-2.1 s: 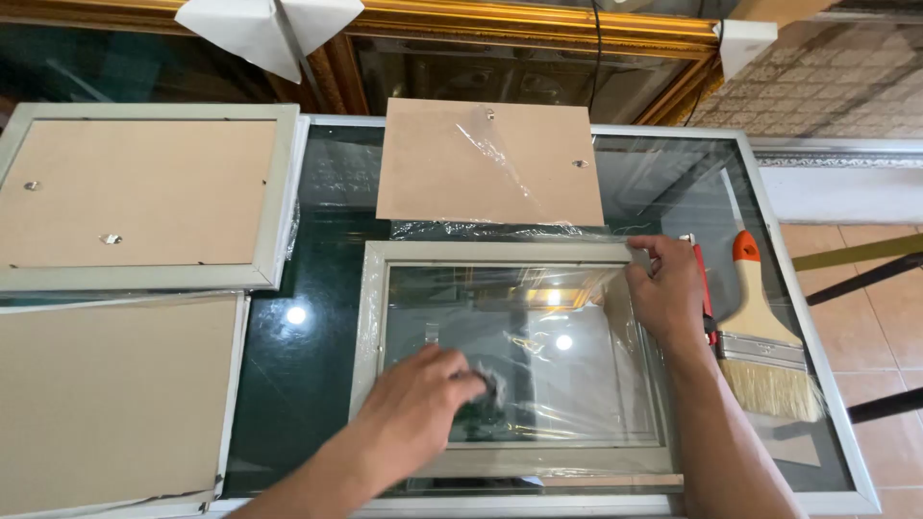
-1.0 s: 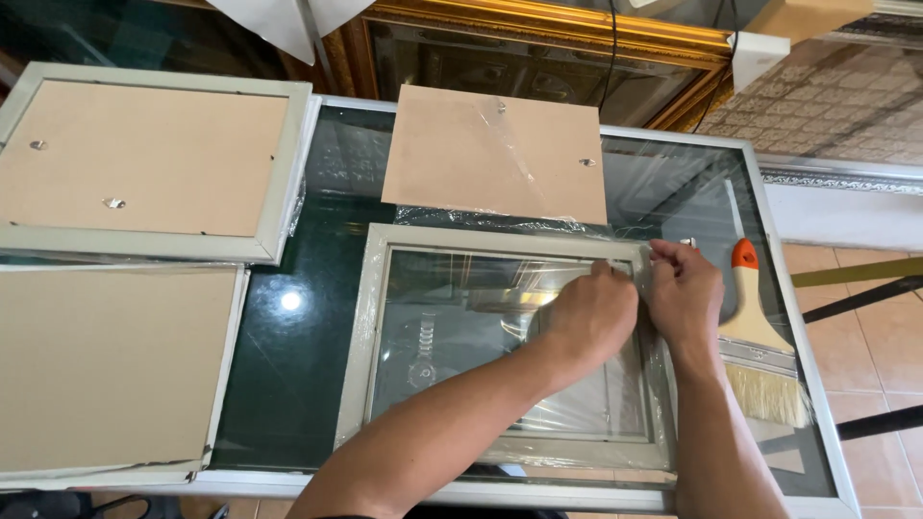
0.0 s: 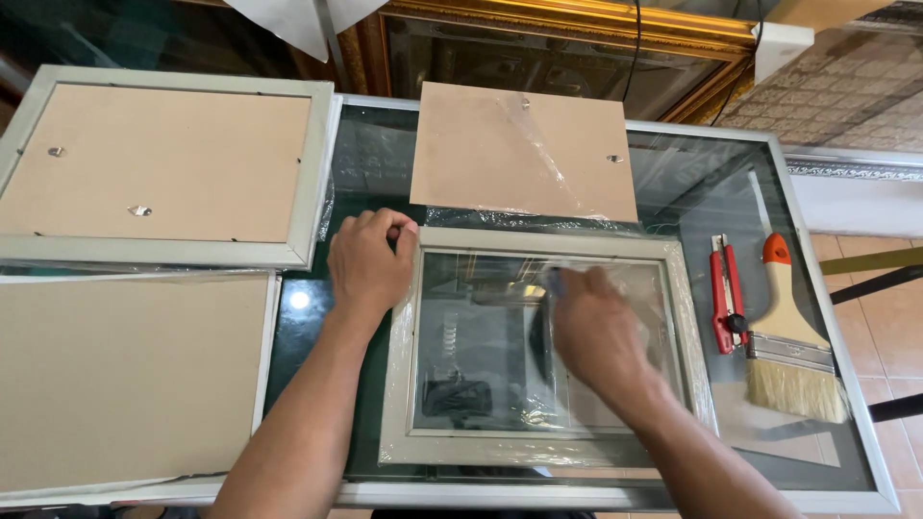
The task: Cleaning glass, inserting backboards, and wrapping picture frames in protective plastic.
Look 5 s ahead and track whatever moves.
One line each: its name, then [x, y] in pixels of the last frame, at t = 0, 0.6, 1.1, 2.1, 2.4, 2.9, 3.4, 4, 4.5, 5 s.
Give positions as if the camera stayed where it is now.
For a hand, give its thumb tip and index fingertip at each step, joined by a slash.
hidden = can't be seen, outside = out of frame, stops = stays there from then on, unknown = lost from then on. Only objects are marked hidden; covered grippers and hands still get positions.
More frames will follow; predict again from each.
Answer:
small blue-grey wiping cloth: [557, 284] [504, 298] [478, 302] [428, 267] [522, 326] [501, 312] [666, 328] [432, 256] [602, 369] [558, 393]
left hand: [410, 227]/[406, 231] [414, 225]/[405, 227] [429, 230]/[406, 226] stops
right hand: [562, 302]/[565, 277] [515, 318]/[508, 297] [482, 339]/[476, 302] [453, 285]/[427, 269] [529, 342]/[518, 327] [497, 352]/[500, 308] [657, 350]/[659, 324] [454, 281]/[432, 257] [608, 397]/[585, 360] [586, 418]/[552, 419]

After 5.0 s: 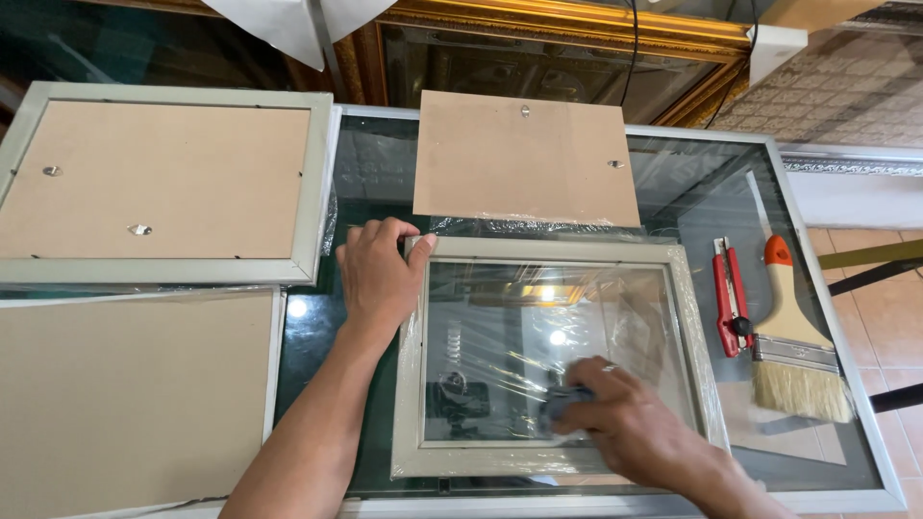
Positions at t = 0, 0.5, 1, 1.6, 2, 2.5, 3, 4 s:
small blue-grey wiping cloth: [565, 402] [550, 388] [573, 400] [632, 364] [516, 364] [586, 350] [455, 353] [669, 367]
right hand: [595, 426]/[561, 428] [554, 416]/[558, 405] [582, 436]/[579, 417] [649, 380]/[639, 376] [526, 395]/[519, 380] [606, 358]/[581, 337] [474, 365]/[455, 336] [660, 378]/[675, 372]

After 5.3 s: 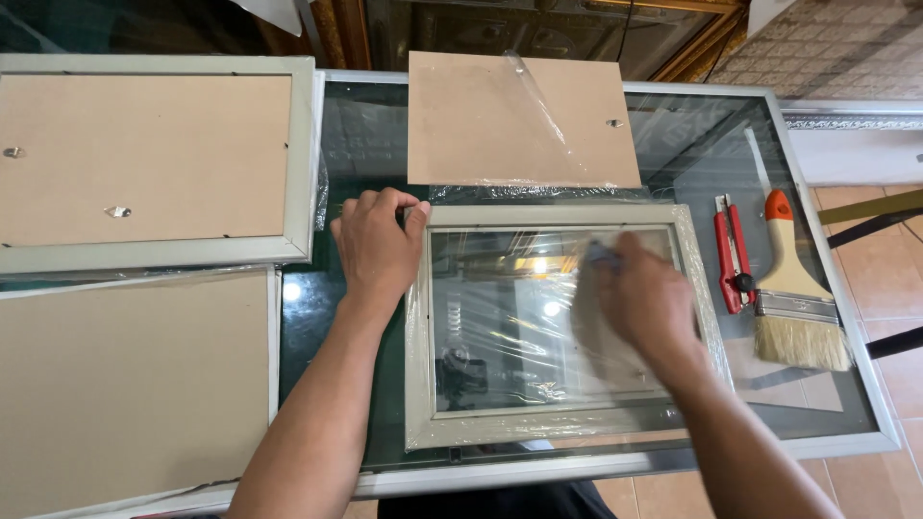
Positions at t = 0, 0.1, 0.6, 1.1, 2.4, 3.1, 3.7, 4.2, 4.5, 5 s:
small blue-grey wiping cloth: [603, 257] [676, 253] [430, 235] [454, 386] [697, 384] [548, 338] [429, 312] [618, 269] [456, 262] [581, 242]
right hand: [600, 259]/[622, 258] [663, 258]/[683, 259] [440, 243]/[436, 229] [467, 398]/[459, 382] [705, 386]/[690, 366] [558, 349]/[560, 336] [439, 325]/[448, 320] [612, 273]/[630, 274] [457, 278]/[469, 273] [577, 247]/[593, 245]

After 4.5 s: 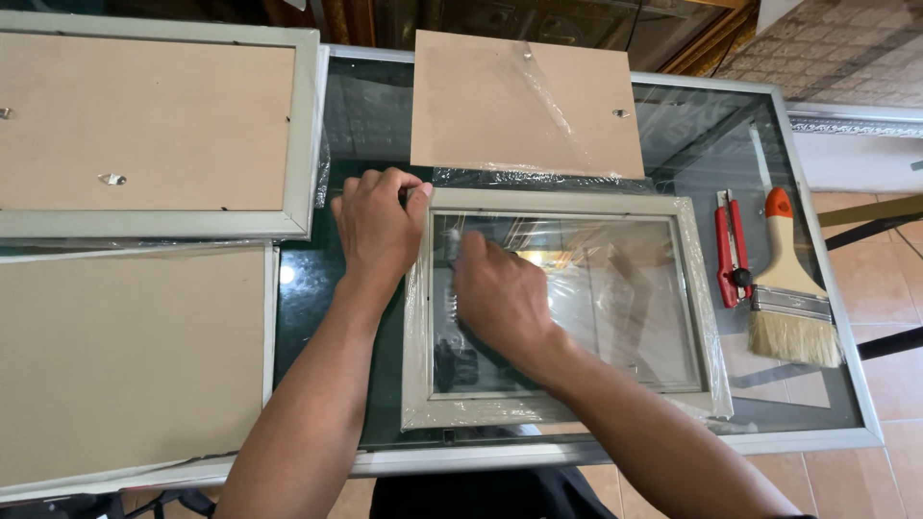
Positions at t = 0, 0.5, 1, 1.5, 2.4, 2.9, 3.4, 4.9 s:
small blue-grey wiping cloth: [457, 245] [584, 232] [445, 314] [556, 276] [559, 266] [543, 270] [445, 240] [682, 230]
left hand: [427, 187]/[415, 188] [427, 188]/[415, 189] [424, 184]/[414, 186] [463, 205]/[458, 193] [548, 277]/[543, 271] [536, 274]/[526, 270] [454, 245]/[444, 231] [673, 239]/[676, 225]
right hand: [458, 262]/[470, 258] [580, 236]/[596, 235] [454, 330]/[449, 316] [547, 295]/[542, 271] [559, 272]/[553, 256] [565, 264]/[553, 256] [659, 208]/[655, 191] [693, 223]/[699, 207]

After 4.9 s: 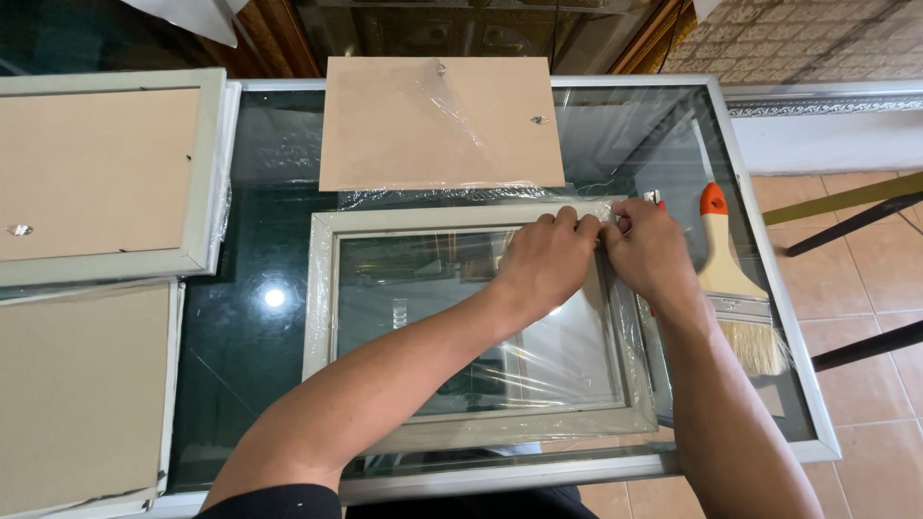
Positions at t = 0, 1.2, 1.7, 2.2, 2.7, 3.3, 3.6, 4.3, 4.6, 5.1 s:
small blue-grey wiping cloth: [588, 235] [512, 374] [400, 376] [625, 337] [367, 320] [532, 281] [595, 269] [402, 274] [525, 242] [450, 248]
left hand: [579, 245]/[583, 231] [491, 380]/[529, 406] [381, 376]/[394, 377] [612, 326]/[617, 330] [362, 342]/[379, 338] [533, 289]/[536, 294] [588, 280]/[600, 283] [393, 279]/[414, 279] [526, 263]/[528, 259] [580, 241]/[584, 230]

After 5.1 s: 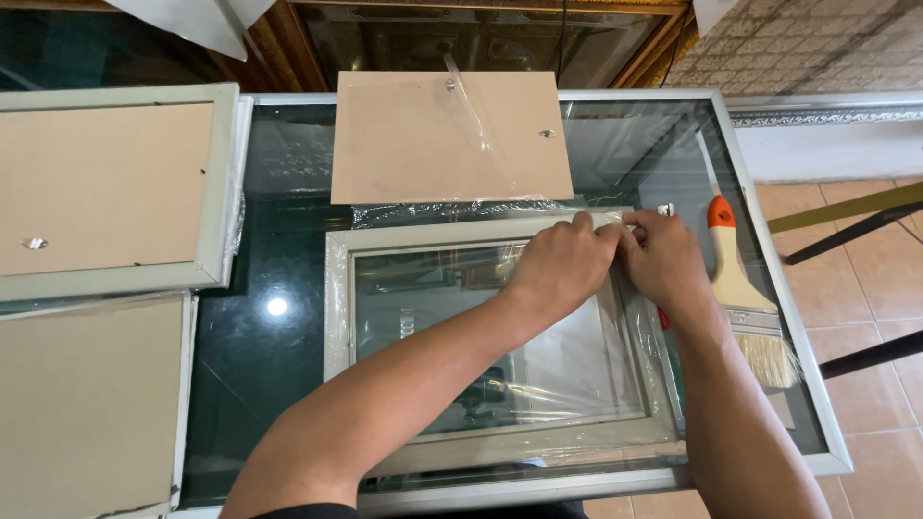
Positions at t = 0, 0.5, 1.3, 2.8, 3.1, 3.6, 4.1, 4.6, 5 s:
small blue-grey wiping cloth: [465, 255] [384, 261] [575, 266] [597, 338] [354, 377] [526, 287] [555, 266] [378, 270] [544, 255]
left hand: [594, 249]/[598, 238] [373, 285]/[367, 270] [333, 240]/[329, 228] [339, 234]/[336, 238] stops
right hand: [621, 229]/[622, 221] [612, 235]/[626, 221] [581, 281]/[591, 255] [601, 354]/[600, 324] [371, 413]/[363, 393] [530, 307]/[539, 295] [551, 276]/[559, 255] [397, 293]/[398, 274] [549, 274]/[552, 256]

